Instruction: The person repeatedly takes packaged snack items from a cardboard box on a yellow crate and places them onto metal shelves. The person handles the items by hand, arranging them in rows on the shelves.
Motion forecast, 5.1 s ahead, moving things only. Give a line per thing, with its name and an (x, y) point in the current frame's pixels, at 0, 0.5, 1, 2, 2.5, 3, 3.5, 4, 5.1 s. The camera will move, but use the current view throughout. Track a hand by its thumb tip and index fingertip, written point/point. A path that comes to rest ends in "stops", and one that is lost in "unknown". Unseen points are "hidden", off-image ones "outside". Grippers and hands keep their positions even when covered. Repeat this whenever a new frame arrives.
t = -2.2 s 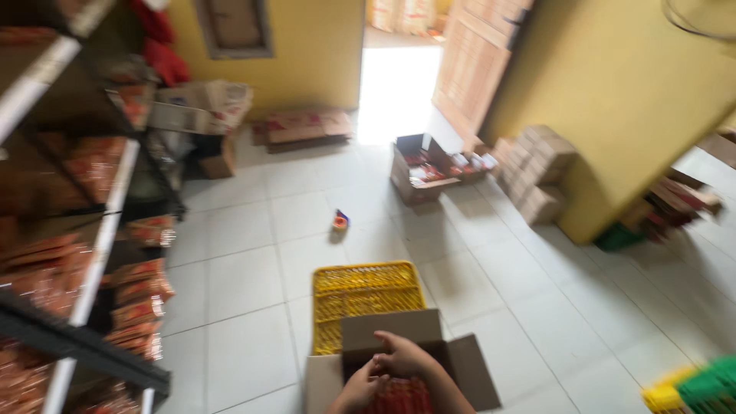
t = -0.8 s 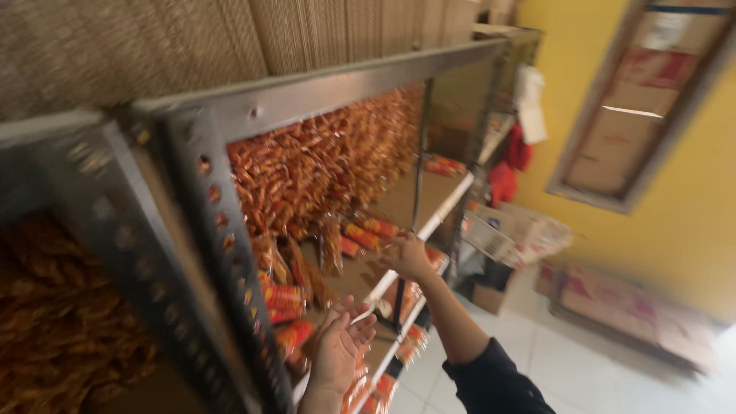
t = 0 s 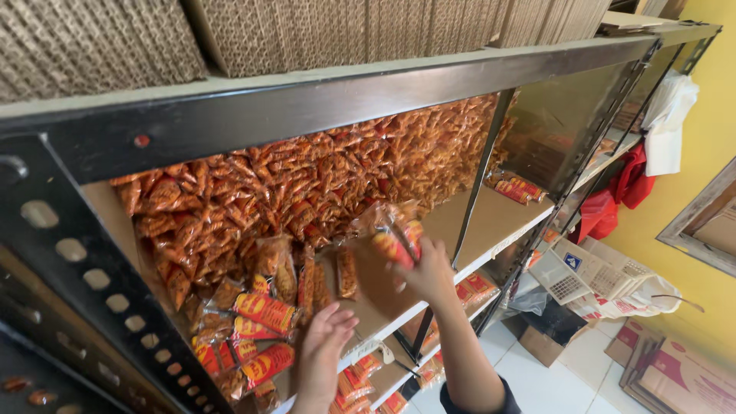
bunch of red-labelled snack packets: (392, 236) (310, 385) (310, 383) outside outside outside outside outside outside
red-labelled snack packet: (260, 310) (260, 310) (269, 295) outside hidden outside hidden hidden hidden
left hand: (336, 326)/(335, 304) (319, 386)/(320, 352) (323, 396)/(325, 361) outside outside outside outside outside outside
right hand: (387, 271)/(405, 247) (313, 300)/(319, 272) (295, 305)/(309, 290) outside unknown

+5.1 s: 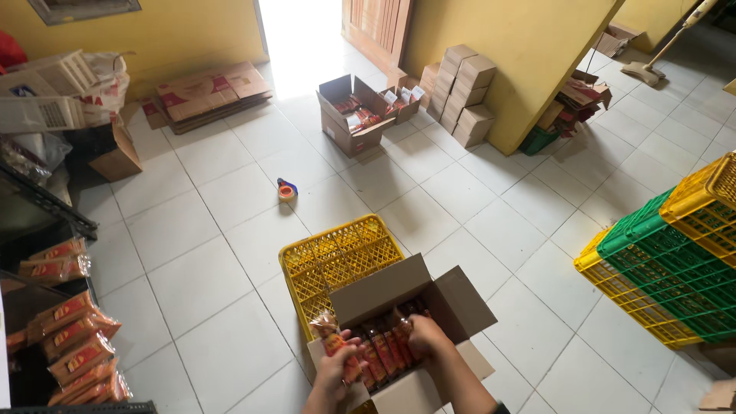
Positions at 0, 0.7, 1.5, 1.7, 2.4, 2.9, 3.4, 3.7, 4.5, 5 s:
bunch of red-labelled snack packets: (333, 343) (376, 346) (361, 371) hidden hidden hidden hidden hidden hidden hidden
left hand: (353, 347)/(349, 333) (384, 347)/(381, 337) (335, 387)/(289, 386) outside outside outside outside outside outside outside
right hand: (406, 343)/(402, 321) (390, 370)/(378, 336) (361, 381)/(362, 351) (328, 404)/(314, 367) outside outside outside outside outside outside

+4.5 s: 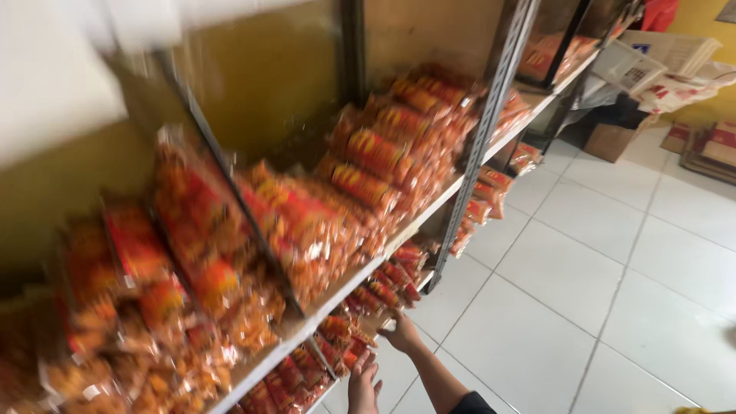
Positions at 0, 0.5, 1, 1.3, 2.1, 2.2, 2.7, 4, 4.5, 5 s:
bunch of red-labelled snack packets: hidden (332, 330) (324, 335) (330, 327) (381, 340) (365, 352) (356, 386) (367, 385) (377, 366) (385, 356)
red-labelled snack packets: hidden hidden hidden hidden hidden hidden (359, 297) (372, 295) (394, 357) (401, 355)
left hand: (374, 361)/(368, 346) (353, 378)/(348, 364) (343, 375)/(341, 367) (333, 360)/(339, 354) (360, 360)/(361, 349) (375, 362)/(370, 355) (369, 392)/(370, 374) (346, 366)/(364, 346) (357, 364)/(374, 343) (367, 345)/(381, 332)
right hand: (373, 328)/(387, 303) (337, 360)/(333, 321) (333, 340)/(331, 319) (343, 317)/(338, 311) (381, 355)/(374, 348) (371, 354)/(361, 343) (340, 337)/(349, 312) (376, 315)/(383, 300) (412, 355)/(402, 345) (407, 347)/(415, 343)

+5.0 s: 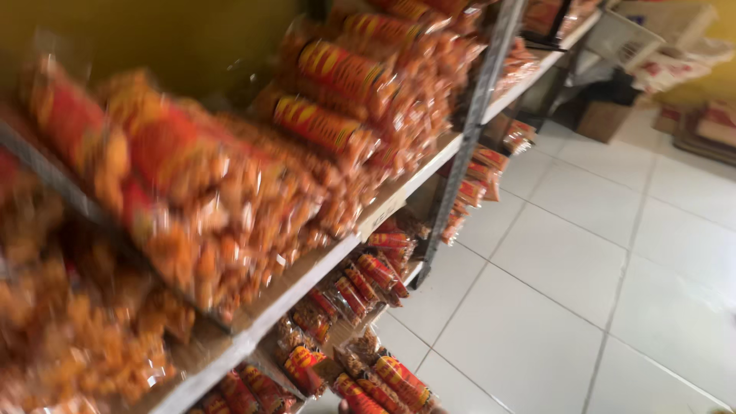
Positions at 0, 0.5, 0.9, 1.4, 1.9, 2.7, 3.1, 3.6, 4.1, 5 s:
bunch of red-labelled snack packets: (377, 383) outside outside outside outside outside outside outside outside outside
red-labelled snack packets: (398, 377) outside hidden hidden outside outside outside outside outside hidden
left hand: (353, 370)/(371, 350) outside/(524, 403) outside outside outside outside outside outside outside outside
right hand: (405, 365)/(414, 358) outside unknown

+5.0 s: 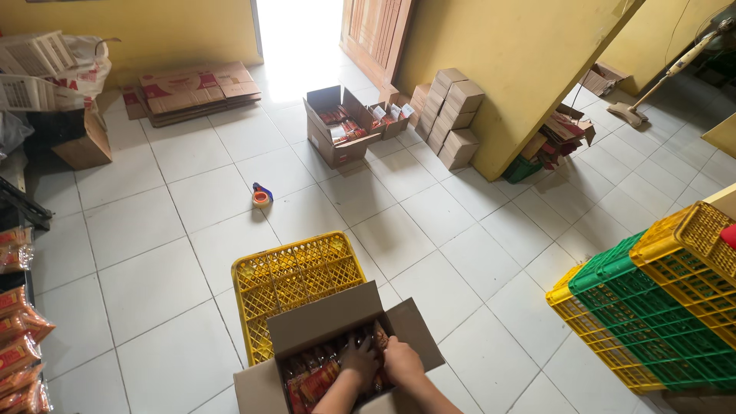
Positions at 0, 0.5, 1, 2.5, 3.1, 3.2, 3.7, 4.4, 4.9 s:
bunch of red-labelled snack packets: (363, 355) (351, 370) (358, 373) hidden hidden hidden hidden hidden hidden
left hand: (374, 373)/(382, 358) (345, 378)/(349, 360) (338, 363)/(325, 364) outside outside outside outside outside outside
right hand: (386, 349)/(390, 340) (374, 351)/(379, 339) (327, 394)/(335, 350) outside outside outside outside outside outside

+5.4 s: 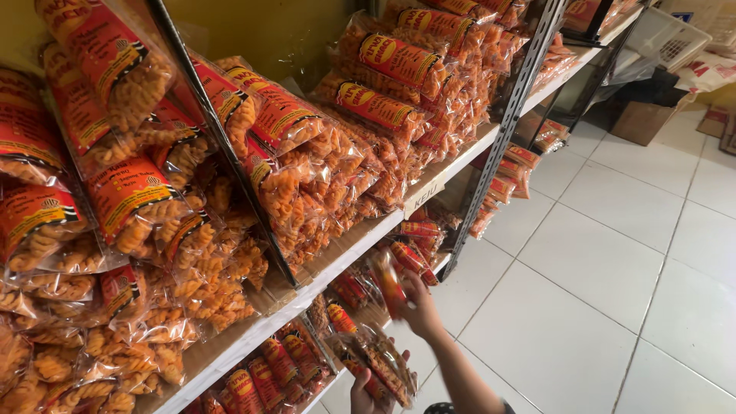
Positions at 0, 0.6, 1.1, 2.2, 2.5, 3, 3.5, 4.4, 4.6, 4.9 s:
bunch of red-labelled snack packets: (377, 363) (384, 374) (385, 361) (373, 378) (368, 396) (405, 399) outside outside outside outside
left hand: (368, 369)/(378, 337) (386, 374)/(377, 352) (392, 379)/(381, 350) (367, 370)/(365, 356) (354, 383)/(370, 371) (388, 378)/(402, 358) outside outside outside outside
right hand: (401, 303)/(403, 278) (374, 321)/(371, 312) (404, 376)/(398, 339) (374, 368)/(372, 342) (368, 387)/(358, 366) (401, 355)/(395, 331) outside outside outside outside

